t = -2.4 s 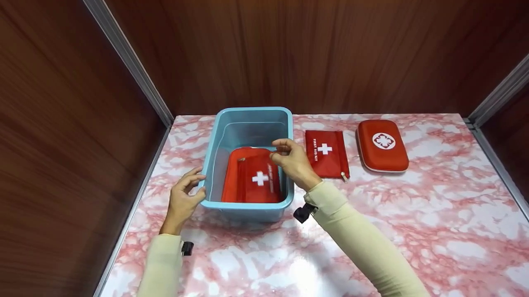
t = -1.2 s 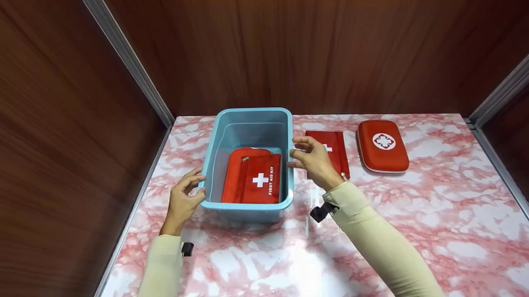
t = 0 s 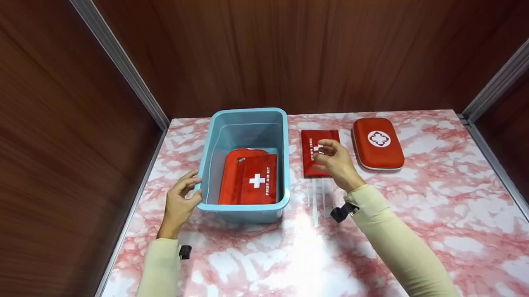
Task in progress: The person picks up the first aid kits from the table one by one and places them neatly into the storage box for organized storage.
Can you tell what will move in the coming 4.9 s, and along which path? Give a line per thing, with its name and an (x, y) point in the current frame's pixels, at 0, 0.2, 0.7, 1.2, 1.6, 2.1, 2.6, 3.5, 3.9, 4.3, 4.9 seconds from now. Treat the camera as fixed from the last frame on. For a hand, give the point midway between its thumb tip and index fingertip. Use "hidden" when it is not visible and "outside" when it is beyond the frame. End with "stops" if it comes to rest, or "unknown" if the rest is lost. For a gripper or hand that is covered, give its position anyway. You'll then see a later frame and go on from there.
right hand: (320, 148) (324, 149) (334, 150) (338, 154) (341, 156) (344, 158) (344, 159) (345, 163) (342, 166) (337, 165) (340, 155)

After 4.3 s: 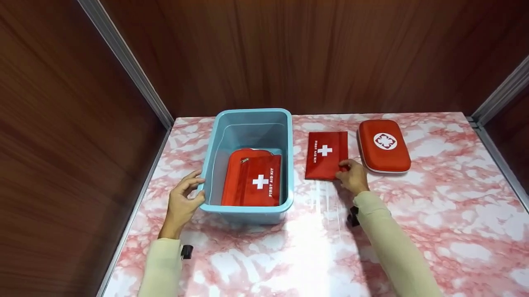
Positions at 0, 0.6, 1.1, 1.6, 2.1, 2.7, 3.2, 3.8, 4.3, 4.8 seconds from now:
flat red first aid pouch with white cross: (326, 155) (326, 153) (331, 154) (333, 147) (336, 143) (338, 136) (336, 130) (331, 126) (321, 125) (307, 128)
right hand: (342, 167) (345, 157) (355, 152) (357, 146) (362, 140) (366, 133) (366, 127) (362, 122) (353, 121) (338, 122)

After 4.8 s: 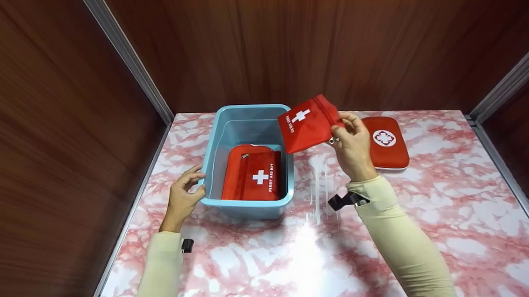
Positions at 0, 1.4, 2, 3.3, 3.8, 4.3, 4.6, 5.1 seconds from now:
flat red first aid pouch with white cross: (308, 124) (271, 142) (263, 148) (255, 158) (248, 167) (252, 173) stops
right hand: (338, 118) (297, 133) (284, 138) (272, 145) (274, 143) (287, 140) (299, 137) (322, 132)

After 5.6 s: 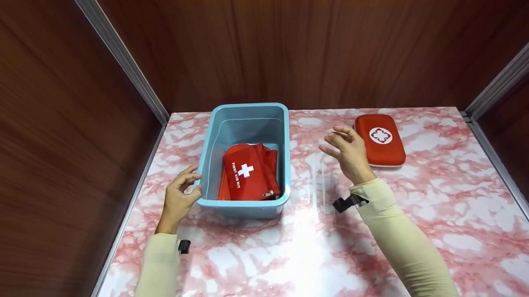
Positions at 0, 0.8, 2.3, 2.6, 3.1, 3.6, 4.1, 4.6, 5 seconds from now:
right hand: (335, 130) (356, 130) (384, 143) (389, 144) (396, 148) (399, 152) (401, 156) stops

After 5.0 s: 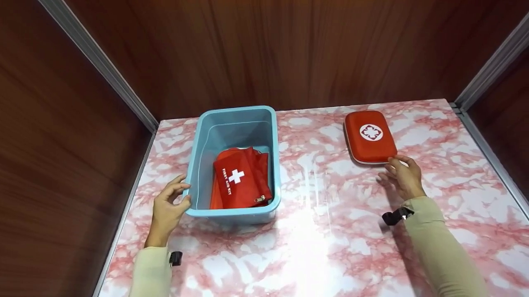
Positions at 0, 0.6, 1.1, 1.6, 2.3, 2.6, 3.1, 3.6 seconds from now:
red hard-shell first aid case with round logo: (370, 137) (370, 137) (370, 138) (369, 137) (363, 136) (358, 131) (340, 124) (317, 119)
right hand: (395, 155) (395, 153) (394, 149) (394, 148) (391, 141) (386, 137) (371, 130) (352, 123)

